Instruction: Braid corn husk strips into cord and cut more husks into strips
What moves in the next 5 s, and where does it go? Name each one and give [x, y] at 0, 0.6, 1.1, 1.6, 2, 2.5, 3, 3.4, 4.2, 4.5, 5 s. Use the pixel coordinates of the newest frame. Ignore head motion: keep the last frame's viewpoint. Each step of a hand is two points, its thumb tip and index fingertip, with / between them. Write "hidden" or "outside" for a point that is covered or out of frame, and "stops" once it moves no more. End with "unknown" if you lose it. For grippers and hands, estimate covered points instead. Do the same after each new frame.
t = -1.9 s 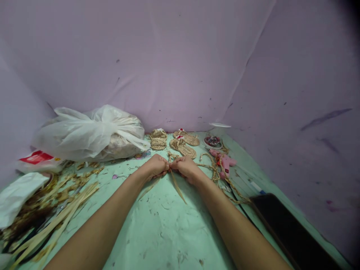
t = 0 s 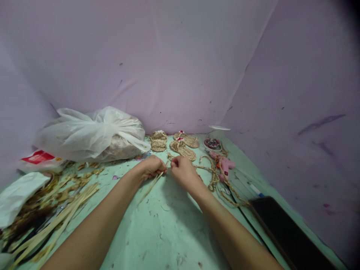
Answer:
corn husk strip: hidden hidden hidden hidden hidden hidden hidden [64, 216] [118, 190] [121, 186] [140, 198]

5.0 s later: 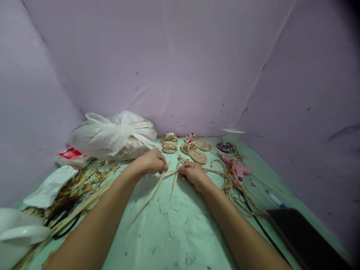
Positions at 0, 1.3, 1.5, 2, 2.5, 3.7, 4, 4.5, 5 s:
corn husk strip: [152, 195] [168, 203] [172, 206] [183, 209] [185, 209] hidden hidden hidden hidden
left hand: [165, 170]/[165, 173] [178, 174]/[177, 170] [177, 174]/[176, 174] [176, 172]/[176, 175] [174, 172]/[173, 175] [177, 172]/[176, 174] [179, 173]/[178, 175] [180, 173]/[177, 175] [177, 172]/[173, 176]
right hand: [179, 172]/[180, 175] [180, 172]/[178, 172] [180, 171]/[178, 172] [179, 173]/[177, 174] [180, 172]/[177, 176] [181, 180]/[178, 181] [188, 179]/[185, 179] [183, 172]/[181, 175] [181, 172]/[180, 175]

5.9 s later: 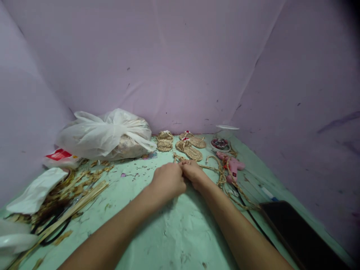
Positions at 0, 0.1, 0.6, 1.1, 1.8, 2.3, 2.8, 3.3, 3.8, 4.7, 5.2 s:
braided corn husk cord: [177, 160] [174, 165] stops
right hand: [178, 171]/[177, 171] [179, 171]/[178, 172] [178, 170]/[178, 172] [177, 171]/[177, 172] [177, 175]/[176, 173] [182, 160]/[182, 165] [176, 170]/[176, 172] stops

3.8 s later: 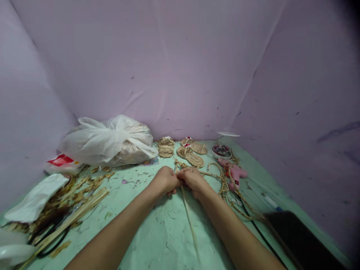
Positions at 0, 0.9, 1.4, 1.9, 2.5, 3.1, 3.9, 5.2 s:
corn husk strip: hidden hidden hidden hidden hidden hidden [88, 207] [159, 197]
left hand: [179, 184]/[178, 183] [176, 178]/[175, 179] [176, 178]/[172, 175] [174, 180]/[172, 178] [175, 179]/[175, 179] [158, 177]/[159, 179] [103, 195]/[102, 192] [174, 174]/[172, 176]
right hand: [178, 177]/[179, 179] [180, 176]/[179, 179] [180, 176]/[178, 179] [177, 186]/[174, 186] [176, 176]/[177, 178] [176, 179]/[178, 183] [175, 178]/[180, 183] [177, 178]/[178, 180]

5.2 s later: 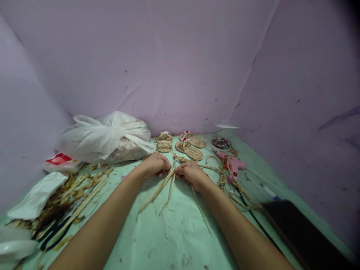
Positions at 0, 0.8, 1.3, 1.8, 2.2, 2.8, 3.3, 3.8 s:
corn husk strip: [157, 191] [145, 184] [156, 195] [154, 191] [157, 199] [158, 199] hidden hidden
left hand: [171, 168]/[170, 170] [164, 165]/[163, 165] [170, 173]/[171, 173] [169, 171]/[169, 172] [172, 174]/[172, 174] [171, 173]/[169, 174] [174, 176]/[169, 173] [177, 174]/[174, 171]

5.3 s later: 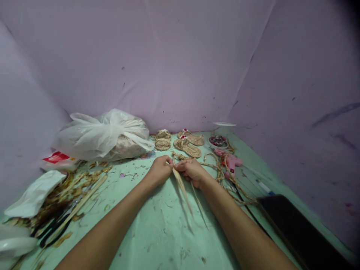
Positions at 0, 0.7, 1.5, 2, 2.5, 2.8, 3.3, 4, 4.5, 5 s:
right hand: [175, 169]/[177, 171] [176, 170]/[176, 171] [178, 172]/[177, 171] [177, 171]/[176, 173] [179, 170]/[179, 171] [179, 168]/[181, 172] [179, 162]/[181, 169] [180, 172]/[178, 174] [173, 178]/[172, 180] [179, 180]/[171, 180]

